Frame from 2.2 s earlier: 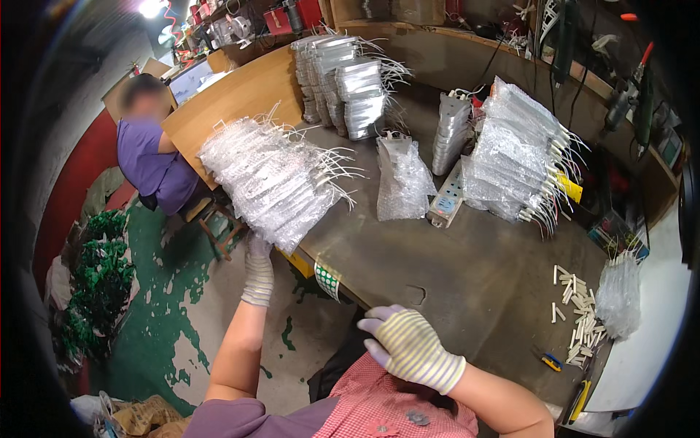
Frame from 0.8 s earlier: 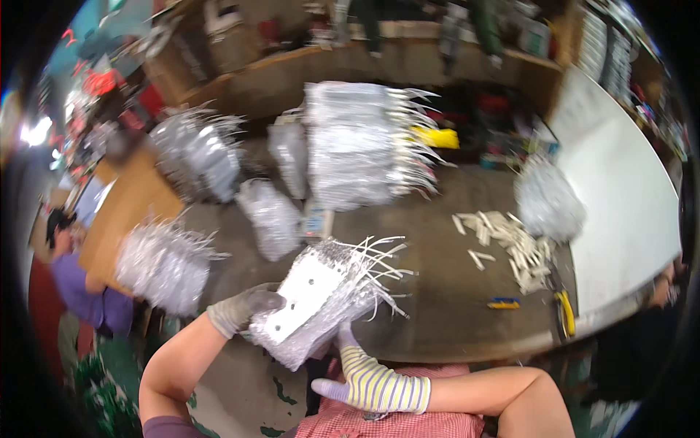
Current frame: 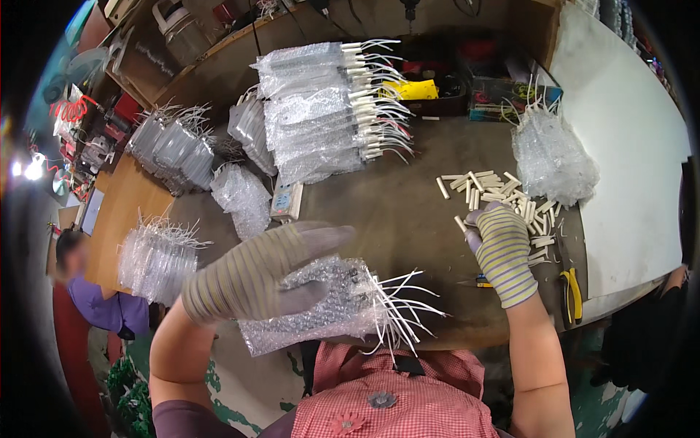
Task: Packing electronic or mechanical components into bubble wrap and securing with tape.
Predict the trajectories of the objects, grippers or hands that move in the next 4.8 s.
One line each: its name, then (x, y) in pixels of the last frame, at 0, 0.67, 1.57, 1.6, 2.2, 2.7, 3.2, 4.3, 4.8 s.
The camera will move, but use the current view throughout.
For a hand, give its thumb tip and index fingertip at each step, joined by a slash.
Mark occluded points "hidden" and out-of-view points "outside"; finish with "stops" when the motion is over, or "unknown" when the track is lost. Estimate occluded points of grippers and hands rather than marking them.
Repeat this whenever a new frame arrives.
bubble-wrapped heating plate with wires: (312, 296) hidden (327, 299) (326, 301) (326, 310) (333, 307) (333, 349) (325, 324) (308, 299)
short cream insulating sleeve: hidden (452, 281) (384, 276) (380, 275) hidden hidden hidden (374, 300) (352, 273)
left hand: (318, 294)/(350, 236) (404, 293)/(405, 281) (335, 327)/(322, 265) (337, 333)/(327, 266) (312, 307)/(302, 289) (338, 333)/(316, 277) (300, 350)/(310, 338) (342, 352)/(314, 287) (319, 334)/(296, 268)
right hand: (469, 232)/(474, 225) (457, 269)/(462, 257) (392, 282)/(390, 267) (385, 281)/(384, 267) (378, 298)/(379, 281) (389, 288)/(388, 278) (399, 357)/(391, 346) (390, 305)/(398, 290) (452, 224)/(461, 220)

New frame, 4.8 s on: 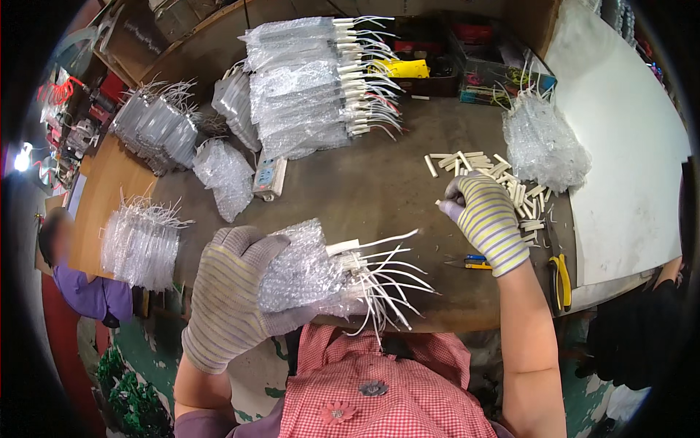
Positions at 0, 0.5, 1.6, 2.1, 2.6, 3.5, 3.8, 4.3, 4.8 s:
bubble-wrapped heating plate with wires: (295, 274) (258, 278) (258, 278) (308, 288) (336, 290) (332, 286) (277, 288) (221, 271) (215, 284)
short cream insulating sleeve: (342, 247) hidden (351, 245) (360, 263) (390, 276) (391, 266) (353, 305) (248, 250) (244, 248)
short cream insulating sleeve: (442, 205) (449, 236) (413, 283) (396, 292) (398, 291) (405, 287) (327, 262) (238, 244) (236, 243)
left hand: (307, 312)/(284, 241) (380, 284)/(385, 271) (349, 305)/(339, 222) (325, 315)/(296, 254) (336, 315)/(310, 264) (344, 318)/(317, 248) (315, 318)/(266, 240) (223, 265)/(221, 250) (365, 290)/(380, 282)
right hand: (444, 204)/(454, 201) (451, 246)/(455, 233) (423, 294)/(422, 281) (377, 296)/(384, 280) (409, 283)/(401, 281) (404, 299)/(408, 276) (467, 232)/(438, 227) (456, 167)/(465, 160) (419, 221)/(420, 203)

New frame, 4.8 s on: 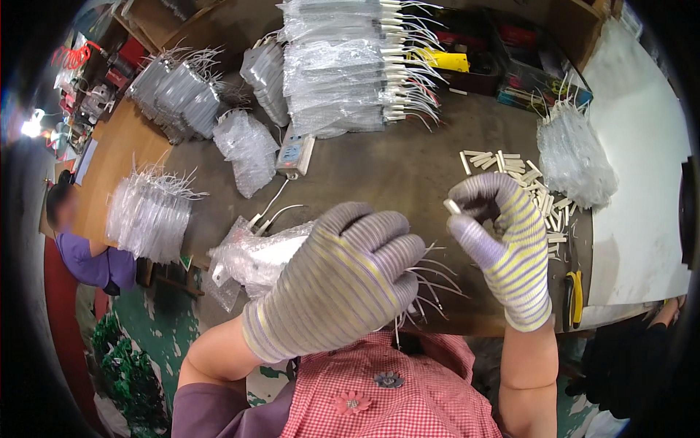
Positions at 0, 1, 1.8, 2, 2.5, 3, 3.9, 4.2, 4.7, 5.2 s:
bubble-wrapped heating plate with wires: (284, 257) (284, 257) (334, 285) (335, 283) (313, 275) (306, 238) stops
short cream insulating sleeve: (452, 207) (465, 258) (380, 255) (376, 250) (359, 268) (349, 246) (352, 250) stops
left hand: (391, 285)/(408, 279) (416, 273)/(429, 251) (349, 311)/(331, 248) (342, 309)/(332, 251) (331, 301)/(327, 238) (326, 294)/(322, 226) (330, 296)/(328, 224) (328, 295)/(324, 223) stops
right hand: (456, 219)/(458, 200) (467, 262)/(475, 253) (406, 288)/(400, 261) (398, 275)/(397, 252) (371, 280)/(374, 247) (437, 420)/(433, 414) (438, 417)/(441, 414) (433, 424)/(428, 426) (438, 422)/(434, 425) (437, 422)/(435, 424)

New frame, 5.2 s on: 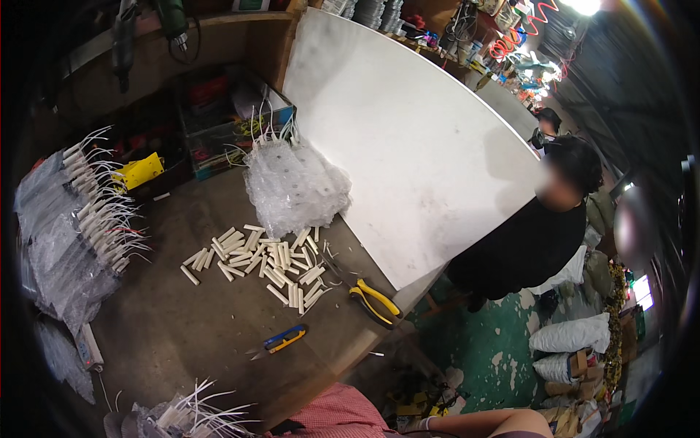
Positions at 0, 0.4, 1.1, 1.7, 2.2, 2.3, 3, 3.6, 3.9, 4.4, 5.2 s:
bubble-wrapped heating plate with wires: (144, 423) (147, 422) outside outside outside outside outside outside outside (156, 425) outside
short cream insulating sleeve: (170, 414) (169, 416) (172, 420) (169, 415) hidden hidden hidden hidden hidden hidden (184, 419)
short cream insulating sleeve: hidden hidden hidden hidden (247, 340) (243, 364) (238, 404) (247, 409) hidden hidden (227, 424)
left hand: outside/(135, 412) outside/(137, 411) outside/(141, 419) outside/(134, 414) (220, 418)/(199, 402) (221, 410)/(210, 408) (234, 416)/(222, 406) (233, 427)/(220, 418) (240, 427)/(223, 414) (211, 437)/(177, 400) outside/(148, 428)
right hand: (404, 426)/(404, 428) (408, 425)/(408, 424) (403, 429)/(401, 422) (274, 291)/(283, 283) (247, 342)/(253, 340) (249, 365)/(248, 360) (246, 405)/(243, 393) (255, 413)/(247, 409) (269, 422)/(243, 412) (219, 420)/(215, 413) (215, 436)/(208, 425)

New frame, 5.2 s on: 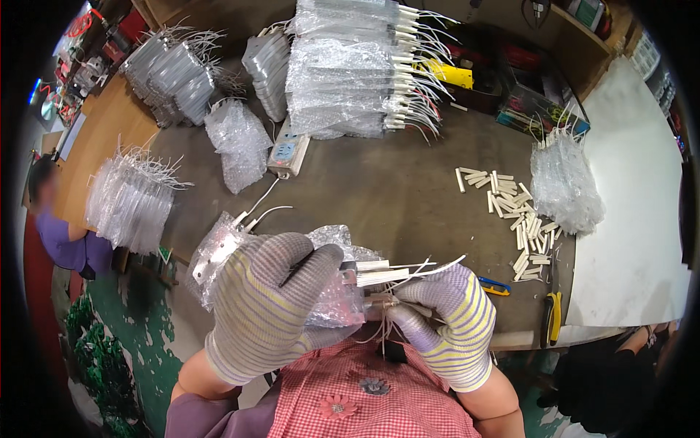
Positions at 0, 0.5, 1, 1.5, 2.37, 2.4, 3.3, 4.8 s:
bubble-wrapped heating plate with wires: (331, 298) (355, 305) (349, 307) (253, 264) (185, 224) stops
short cream insulating sleeve: (383, 277) (406, 288) (408, 284) (326, 211) (205, 187) stops
short cream insulating sleeve: (419, 310) (406, 303) (419, 312) (447, 318) (392, 347) (389, 347) (405, 335) hidden
left hand: (346, 324)/(331, 254) (355, 317)/(355, 268) (352, 324)/(351, 260) (296, 274)/(258, 211) (349, 361)/(344, 343) (343, 363)/(340, 347) (366, 362)/(368, 360) (423, 309)/(420, 297)
right hand: (387, 311)/(400, 298) (405, 310)/(408, 299) (415, 321)/(427, 309) (447, 322)/(460, 316) (390, 348)/(402, 339) (389, 350)/(401, 343) (416, 348)/(409, 347) (443, 302)/(455, 291)

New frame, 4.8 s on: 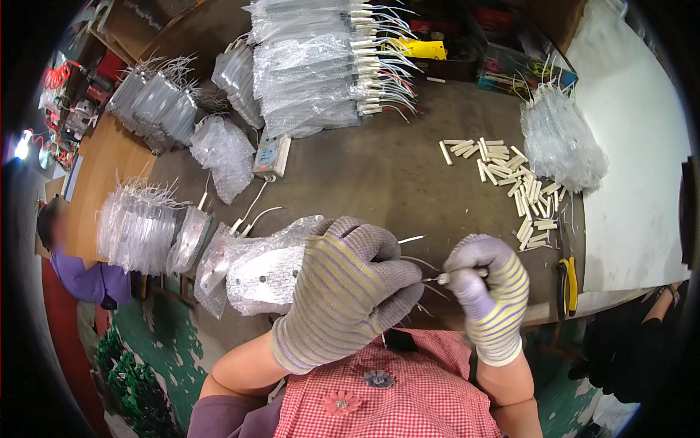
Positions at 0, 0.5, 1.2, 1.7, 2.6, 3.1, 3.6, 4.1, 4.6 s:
bubble-wrapped heating plate with wires: (279, 274) (279, 274) (310, 283) (325, 305) (303, 292) (310, 296) (306, 301) (310, 298) (300, 297)
short cream insulating sleeve: hidden hidden (362, 256) (380, 289) (346, 275) (362, 280) (361, 286) (369, 285) (355, 274)
short cream insulating sleeve: (459, 276) (429, 286) (375, 273) (389, 305) (397, 286) (390, 289) (369, 294) (374, 295) (381, 287)
blue and yellow snips: (491, 262) (491, 262) (491, 262) (491, 262) (491, 262) (486, 320) (381, 308) (375, 302) (401, 292)
left hand: (415, 291)/(408, 279) (410, 301)/(408, 271) (326, 313)/(303, 245) (332, 327)/(302, 267) (324, 307)/(282, 254) (306, 313)/(294, 269) (303, 305)/(295, 274) (310, 314)/(301, 280) (305, 302)/(293, 263)
right hand: (435, 283)/(446, 269) (436, 287)/(437, 278) (388, 310)/(374, 280) (379, 321)/(383, 299) (500, 257)/(509, 241) (509, 310)/(507, 284) (405, 326)/(421, 293) (399, 316)/(422, 292) (425, 318)/(445, 292)

